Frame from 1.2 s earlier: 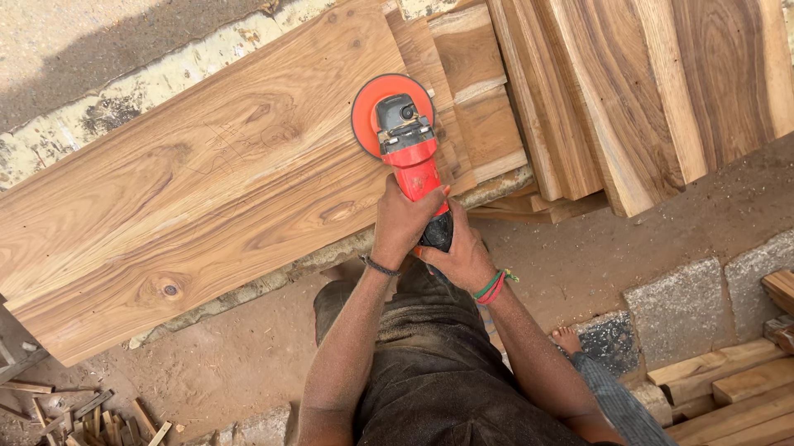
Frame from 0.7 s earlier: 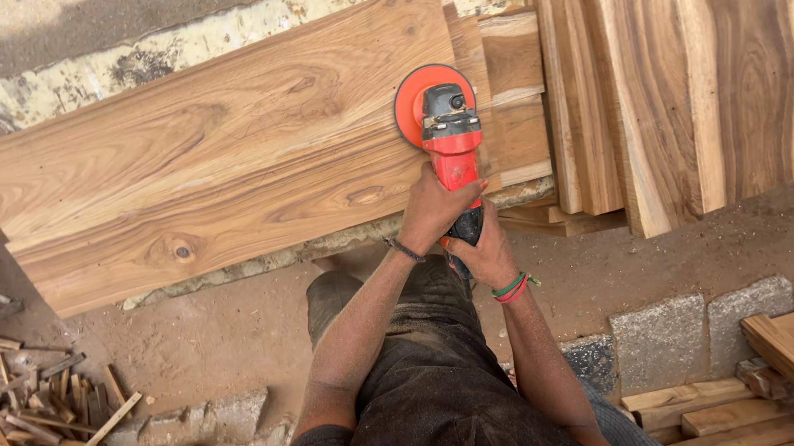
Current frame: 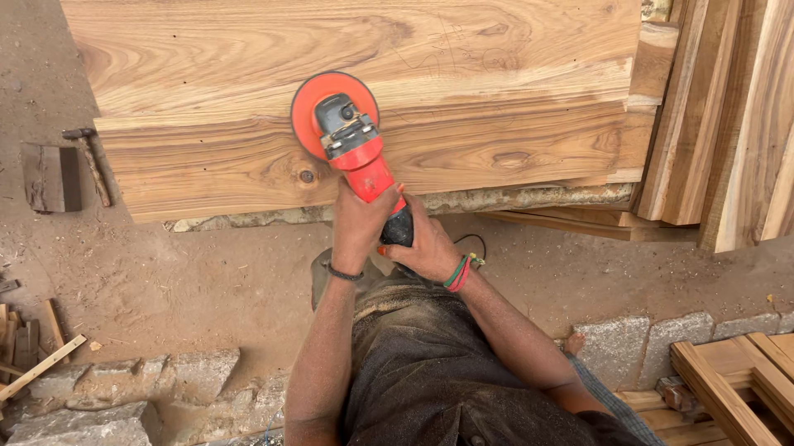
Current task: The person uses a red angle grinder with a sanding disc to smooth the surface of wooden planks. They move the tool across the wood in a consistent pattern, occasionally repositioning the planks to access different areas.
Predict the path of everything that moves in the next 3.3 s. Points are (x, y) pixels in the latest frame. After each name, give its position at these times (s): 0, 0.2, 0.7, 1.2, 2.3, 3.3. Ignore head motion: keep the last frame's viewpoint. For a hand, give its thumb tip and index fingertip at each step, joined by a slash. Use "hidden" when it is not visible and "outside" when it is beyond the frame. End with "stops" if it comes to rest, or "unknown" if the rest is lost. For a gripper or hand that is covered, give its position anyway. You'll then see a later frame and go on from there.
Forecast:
red angle grinder with sanding disc: (357, 155) (285, 165) (388, 156) (584, 137) (322, 127) (374, 219)
left hand: (397, 184)/(369, 175) (332, 189)/(309, 177) (428, 188)/(407, 174) (609, 183)/(578, 166) (353, 168)/(330, 160) (408, 254)/(383, 234)
right hand: (384, 251)/(401, 192) (331, 258)/(344, 195) (413, 254)/(437, 192) (557, 234)/(577, 203) (340, 233)/(358, 189) (394, 309)/(413, 252)

